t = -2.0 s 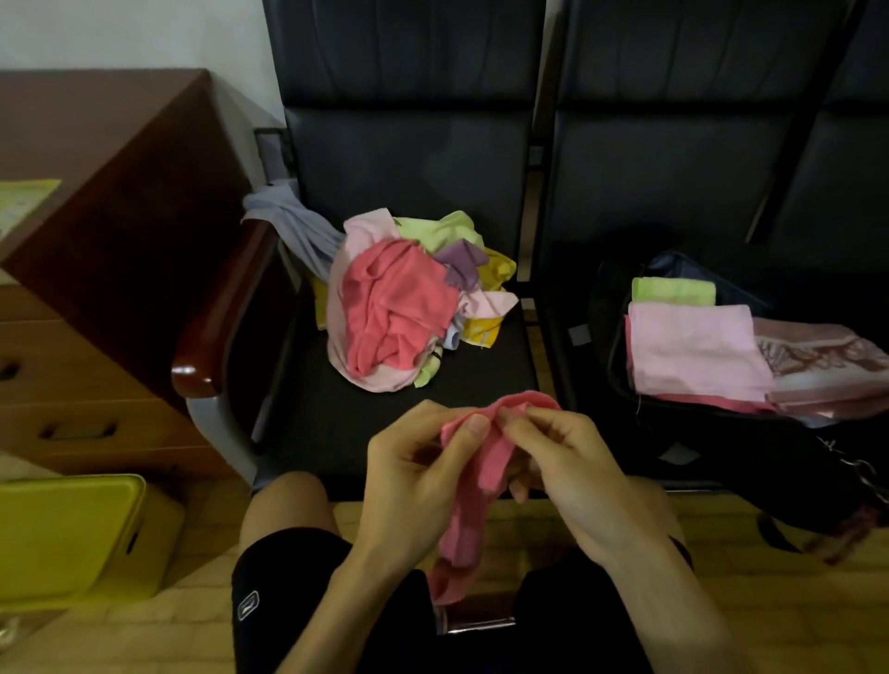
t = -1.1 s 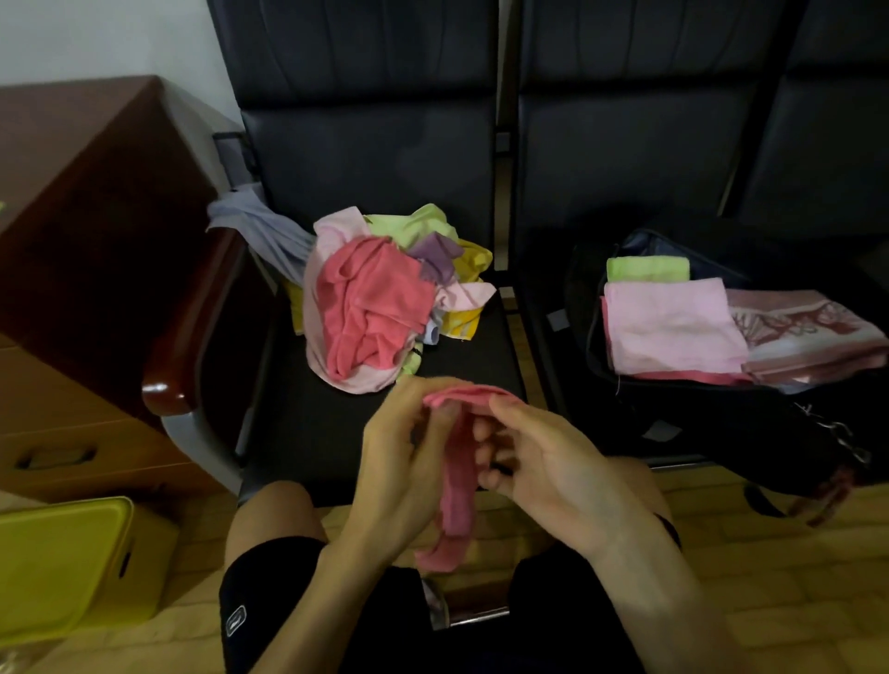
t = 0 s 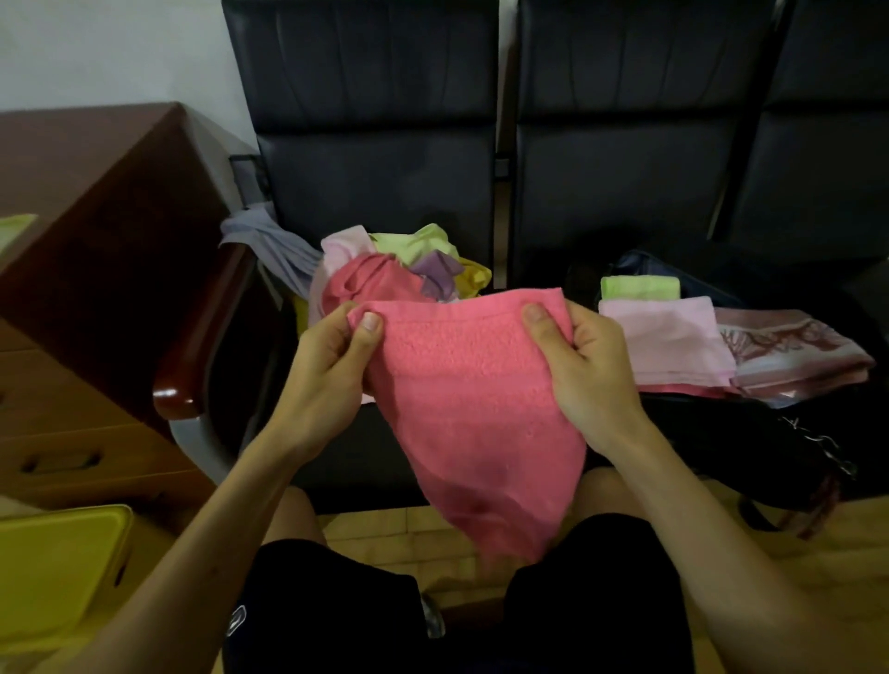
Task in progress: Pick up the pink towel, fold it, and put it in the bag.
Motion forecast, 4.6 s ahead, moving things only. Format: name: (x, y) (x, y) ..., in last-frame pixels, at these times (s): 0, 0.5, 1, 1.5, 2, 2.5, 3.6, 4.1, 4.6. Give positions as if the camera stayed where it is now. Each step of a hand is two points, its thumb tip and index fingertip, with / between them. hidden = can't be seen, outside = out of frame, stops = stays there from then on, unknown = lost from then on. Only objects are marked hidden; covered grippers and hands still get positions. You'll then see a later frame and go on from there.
pink towel: (475, 410) (474, 434) (417, 422) (482, 385) (498, 383) (434, 432) (446, 353) (448, 377) (474, 415)
left hand: (380, 311)/(409, 322) (448, 327)/(478, 339) (347, 308)/(368, 310) (376, 367)/(440, 385) (441, 426)/(460, 431) (420, 336)/(443, 349) (351, 256)/(351, 225) (375, 273)/(385, 266) (404, 359)/(407, 313)
right hand: (529, 300)/(506, 318) (537, 357)/(496, 375) (474, 447)/(460, 462) (528, 279)/(488, 283) (577, 264)/(538, 265) (494, 376)/(455, 385) (504, 249)/(531, 220) (543, 283)/(538, 276) (534, 313)/(529, 301)

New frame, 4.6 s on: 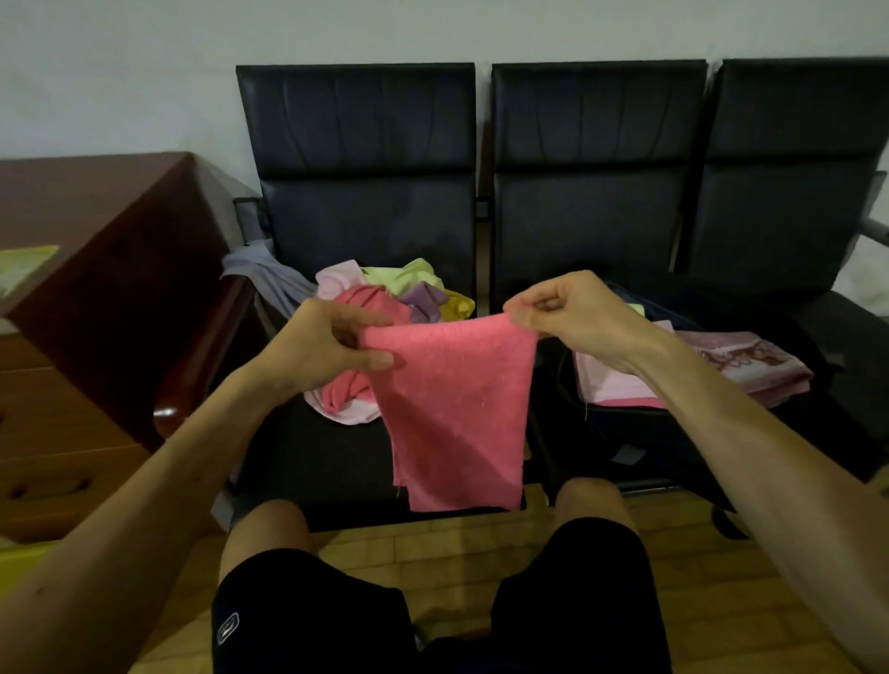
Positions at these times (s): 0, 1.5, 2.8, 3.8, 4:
pink towel: (456, 410) (463, 466) (438, 348) (621, 335) (641, 370)
left hand: (394, 361)/(397, 323) (358, 354)/(419, 374) (396, 331)/(401, 273) (628, 225)/(626, 256) (626, 274)/(636, 315)
right hand: (504, 320)/(500, 310) (495, 384)/(459, 387) (479, 327)/(477, 286) (691, 340)/(670, 324) (714, 348)/(712, 340)

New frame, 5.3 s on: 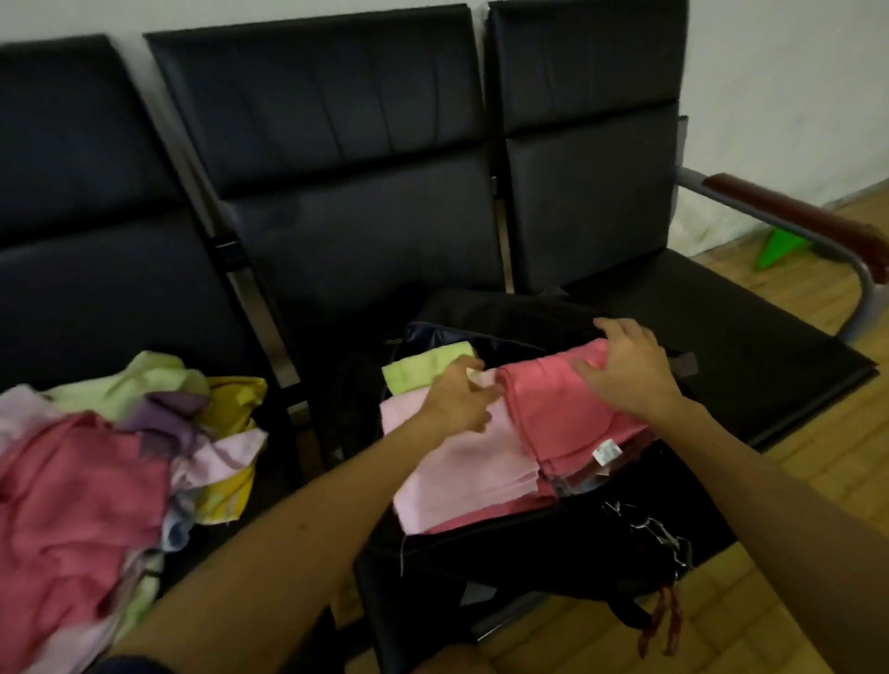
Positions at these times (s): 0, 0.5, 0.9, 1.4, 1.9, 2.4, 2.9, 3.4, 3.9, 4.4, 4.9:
pink towel: (72, 521) (72, 521) (72, 521) (27, 529) outside outside hidden outside hidden hidden hidden
left hand: (497, 390)/(483, 369) (106, 612)/(94, 622) (78, 614)/(81, 611) (18, 606)/(39, 599) outside unknown
right hand: (573, 361)/(597, 327) (141, 638)/(151, 617) (111, 608)/(123, 598) (82, 602)/(79, 585) outside unknown

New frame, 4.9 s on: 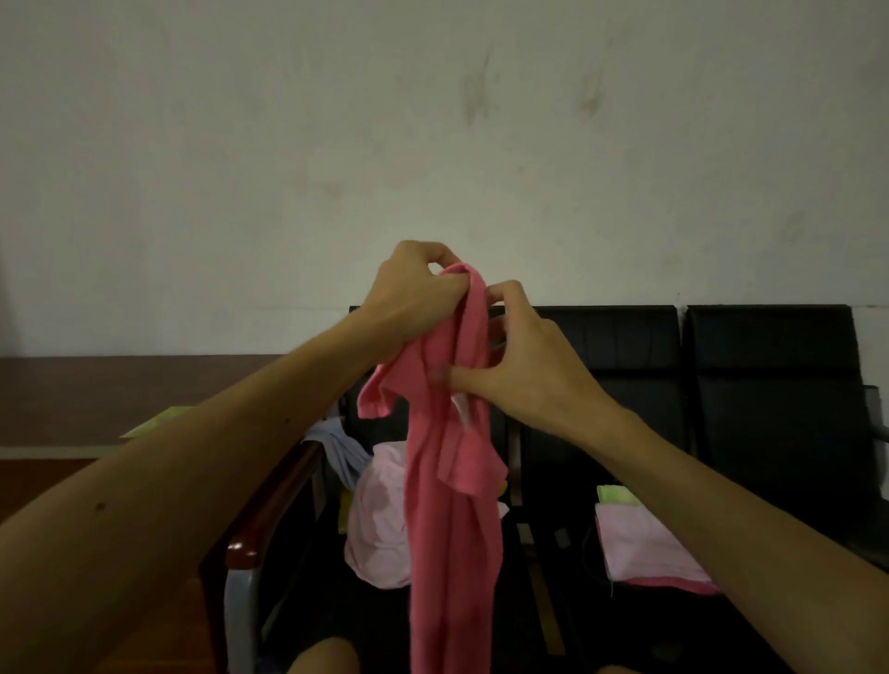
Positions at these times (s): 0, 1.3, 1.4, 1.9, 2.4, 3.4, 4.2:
pink towel: (450, 472) (483, 539) (481, 546) (468, 591) (454, 605) (445, 600) (435, 505)
left hand: (460, 277)/(471, 286) (370, 407)/(372, 423) (372, 413)/(380, 428) (372, 483)/(376, 502) (426, 527)/(436, 532) (452, 534)/(466, 532) (409, 398)/(428, 412)
right hand: (424, 373)/(467, 309) (560, 438)/(570, 440) (564, 441)/(569, 449) (541, 497)/(540, 507) (484, 534)/(473, 540) (466, 527)/(455, 540) (450, 452)/(443, 461)

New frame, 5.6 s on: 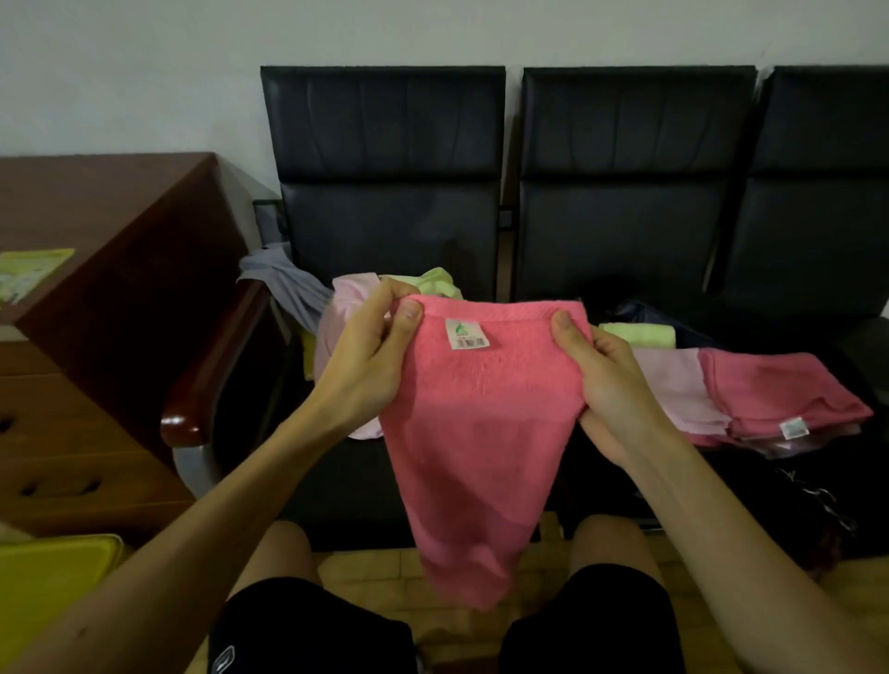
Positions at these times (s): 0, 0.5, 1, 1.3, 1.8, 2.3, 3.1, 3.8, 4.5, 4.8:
pink towel: (479, 431) (460, 454) (452, 464) (464, 447) (472, 414) (477, 431) (457, 456) (466, 471) (483, 427) (481, 388)
left hand: (414, 295)/(429, 309) (446, 334)/(462, 344) (391, 346)/(396, 357) (387, 351)/(419, 368) (418, 456)/(471, 472) (422, 444)/(448, 444) (409, 398)/(454, 417) (449, 462)/(440, 388) (408, 287)/(422, 264) (426, 319)/(440, 285)
right hand: (550, 315)/(528, 331) (482, 455)/(476, 438) (502, 451)/(471, 435) (518, 390)/(470, 387) (545, 332)/(505, 330) (546, 333)/(503, 335) (574, 372)/(506, 376) (524, 419)/(511, 424) (522, 316)/(534, 264) (548, 279)/(556, 232)

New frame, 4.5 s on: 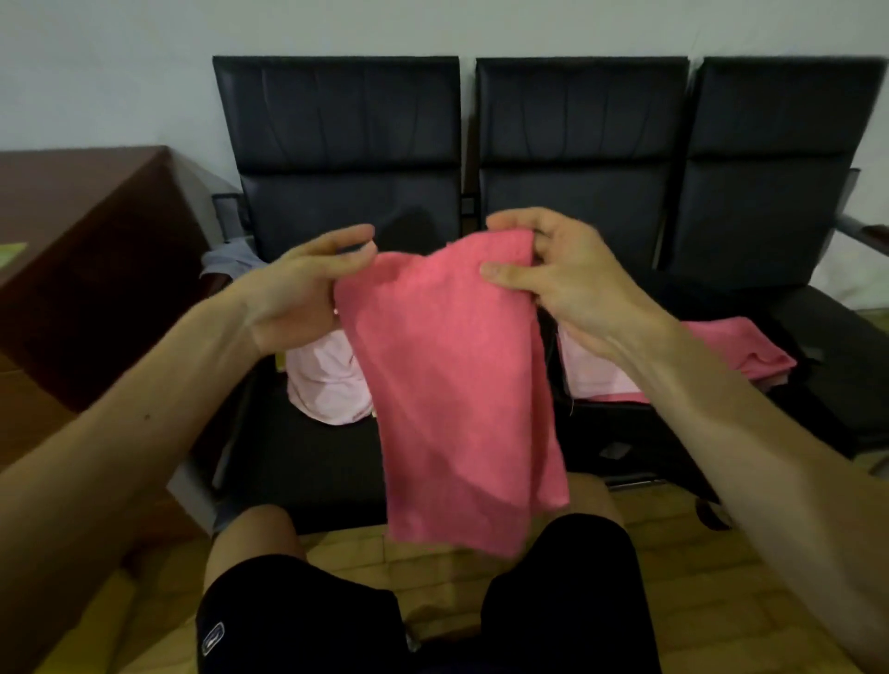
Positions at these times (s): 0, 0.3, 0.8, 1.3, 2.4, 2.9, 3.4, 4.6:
pink towel: (451, 382) (448, 347) (443, 328) (446, 351) (448, 421) (454, 437) (428, 430) (441, 311)
left hand: (374, 255)/(386, 236) (393, 285)/(405, 254) (398, 238)/(375, 243) (406, 272)/(383, 274) (375, 320)/(374, 329) (341, 345)/(424, 366) (399, 384)/(406, 391) (410, 252)/(400, 223)
right hand: (480, 276)/(488, 228) (502, 242)/(507, 201) (510, 222)/(507, 212) (520, 253)/(520, 253) (485, 386)/(461, 388) (501, 327)/(458, 338) (470, 398)/(467, 389) (523, 271)/(525, 267)

